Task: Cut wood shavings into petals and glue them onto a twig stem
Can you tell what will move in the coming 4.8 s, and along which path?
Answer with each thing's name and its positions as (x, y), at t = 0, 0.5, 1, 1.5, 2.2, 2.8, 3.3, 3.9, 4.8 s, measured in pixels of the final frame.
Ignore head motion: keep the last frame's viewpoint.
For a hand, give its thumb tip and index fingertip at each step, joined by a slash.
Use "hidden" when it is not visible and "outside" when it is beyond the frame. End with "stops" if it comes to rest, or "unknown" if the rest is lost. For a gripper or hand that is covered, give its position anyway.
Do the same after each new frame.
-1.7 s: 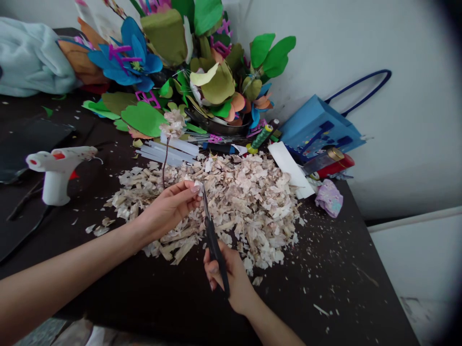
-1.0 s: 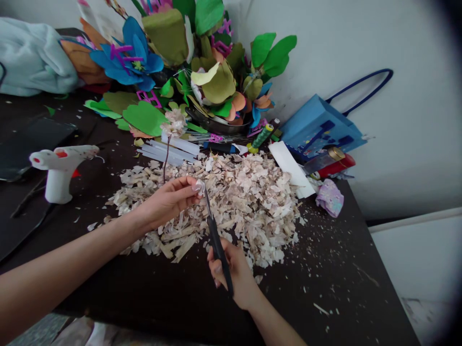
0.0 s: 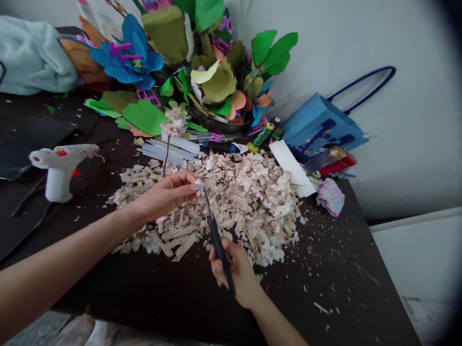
black-handled scissors: (217, 238) (217, 239) (217, 237) (217, 238) (217, 238) (217, 237) (224, 232) (219, 230) (212, 228)
right hand: (209, 261)/(215, 263) (210, 261)/(213, 262) (205, 261)/(215, 262) (207, 263)/(212, 260) (207, 260)/(216, 262) (206, 261)/(214, 263) (211, 248)/(218, 252) unknown

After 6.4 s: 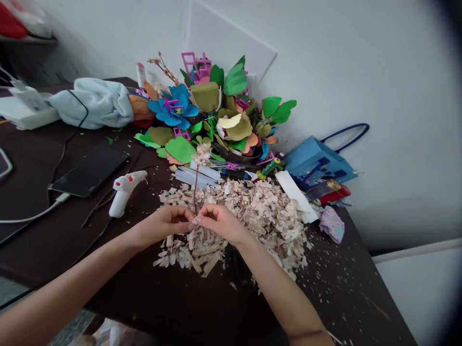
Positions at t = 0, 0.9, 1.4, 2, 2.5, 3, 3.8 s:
small wood-shaving petal: (195, 222) (194, 216) (192, 217) (189, 218) (187, 208) (190, 199) (196, 194)
white hot glue gun: (125, 187) (125, 187) (125, 187) (125, 187) (125, 187) (133, 195) (149, 209)
left hand: (199, 228)/(194, 228) (192, 218)/(190, 224) (190, 219)/(190, 224) (185, 222)/(184, 224) (129, 200)/(120, 190) unknown
right hand: (192, 221)/(199, 224) (192, 213)/(198, 218) (190, 214)/(198, 219) (188, 215)/(196, 219) (189, 206)/(194, 212) (193, 199)/(198, 203) (199, 192)/(205, 200)

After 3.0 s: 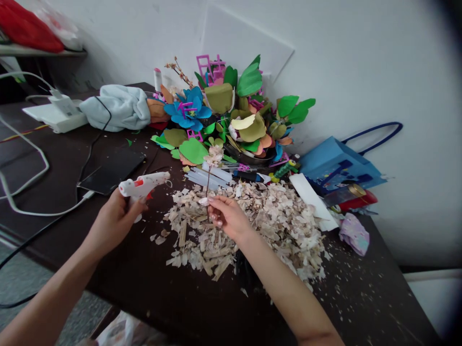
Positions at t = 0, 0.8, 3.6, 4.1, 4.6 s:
small wood-shaving petal: (204, 201) (210, 195) (216, 199) (216, 200) (218, 202)
white hot glue gun: (150, 194) (165, 209) hidden hidden hidden
right hand: (207, 200)/(211, 205) (213, 194)/(219, 202) (219, 200)/(222, 208) (220, 200)/(224, 207) (223, 201)/(226, 206)

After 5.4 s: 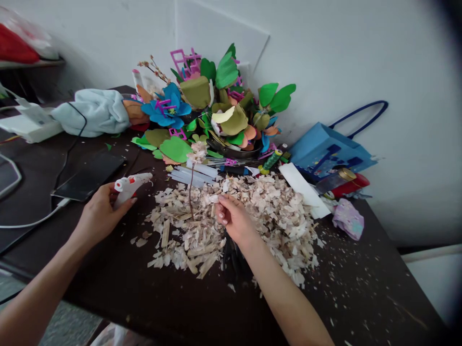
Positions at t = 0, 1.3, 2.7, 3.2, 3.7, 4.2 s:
small wood-shaving petal: (214, 199) (239, 187) (245, 192) (232, 185) (227, 187) (223, 184)
twig stem with wood-shaving flower: (192, 173) hidden (201, 201) (207, 200) (216, 202) (223, 206)
right hand: (218, 198)/(222, 205) (245, 186)/(247, 194) (250, 190)/(250, 201) (239, 185)/(242, 195) (232, 189)/(235, 197) (227, 186)/(229, 190)

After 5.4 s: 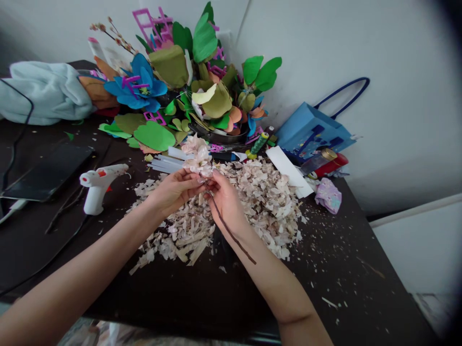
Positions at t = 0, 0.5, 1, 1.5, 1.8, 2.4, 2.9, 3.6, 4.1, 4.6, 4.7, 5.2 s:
twig stem with wood-shaving flower: (212, 196) (211, 197) (211, 197) (211, 197) (210, 197) (210, 198) (209, 198) (209, 199) (208, 198) (206, 198) (206, 197) (203, 194)
right hand: (213, 172)/(211, 177) (207, 174)/(207, 177) (208, 174)/(210, 179) (206, 174)/(208, 180) (204, 174)/(205, 178) (203, 174)/(205, 179) (206, 173)/(206, 179) (205, 175)/(204, 178) (209, 172)/(206, 180) (202, 173)/(201, 178) (203, 173)/(202, 179) (207, 173)/(204, 178)

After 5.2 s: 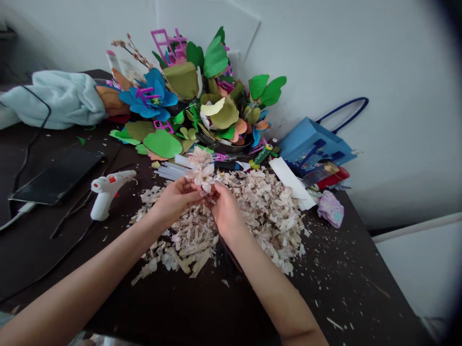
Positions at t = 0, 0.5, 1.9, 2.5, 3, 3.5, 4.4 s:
twig stem with wood-shaving flower: (210, 204) (197, 192) (181, 190) (183, 190) (180, 189) (175, 186) (176, 184)
left hand: (209, 194)/(199, 184) (198, 184)/(186, 177) (189, 187)/(181, 183) (189, 187)/(183, 184) (188, 187)/(180, 183) (185, 186)/(177, 181) (185, 184)/(176, 179)
right hand: (215, 183)/(211, 188) (201, 209)/(204, 214) (193, 203)/(195, 208) (195, 186)/(186, 175) (196, 202)/(190, 192) (228, 230)/(219, 222) (237, 229)/(229, 223)

